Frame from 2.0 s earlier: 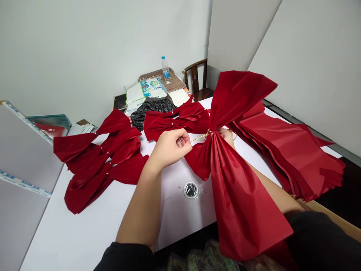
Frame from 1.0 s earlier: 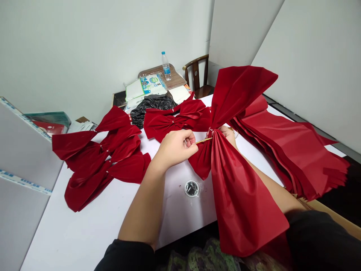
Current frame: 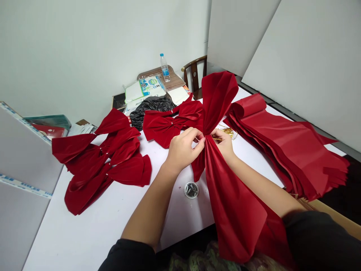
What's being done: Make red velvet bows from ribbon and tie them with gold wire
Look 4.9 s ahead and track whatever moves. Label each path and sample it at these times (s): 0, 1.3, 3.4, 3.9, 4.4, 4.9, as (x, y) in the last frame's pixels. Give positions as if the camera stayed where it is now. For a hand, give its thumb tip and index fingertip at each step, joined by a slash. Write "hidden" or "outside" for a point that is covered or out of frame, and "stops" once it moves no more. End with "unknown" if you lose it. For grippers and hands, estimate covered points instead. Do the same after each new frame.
red velvet bow with long tails: (206, 136) (207, 136) (199, 142) (201, 141) (204, 138) (203, 138)
gold wire tie: (204, 137) (204, 136) (196, 144) (197, 143) (199, 136) (200, 136)
left hand: (202, 139)/(202, 141) (203, 138)/(201, 139) (195, 142)/(194, 140) (196, 141)/(195, 141) (196, 140)/(197, 139) (199, 140)/(199, 142)

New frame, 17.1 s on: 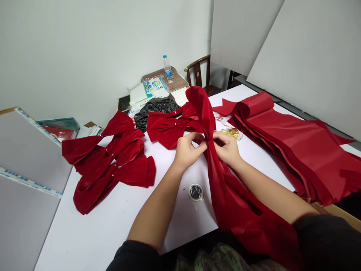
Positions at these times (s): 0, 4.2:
left hand: (205, 143)/(205, 143) (206, 151)/(204, 154)

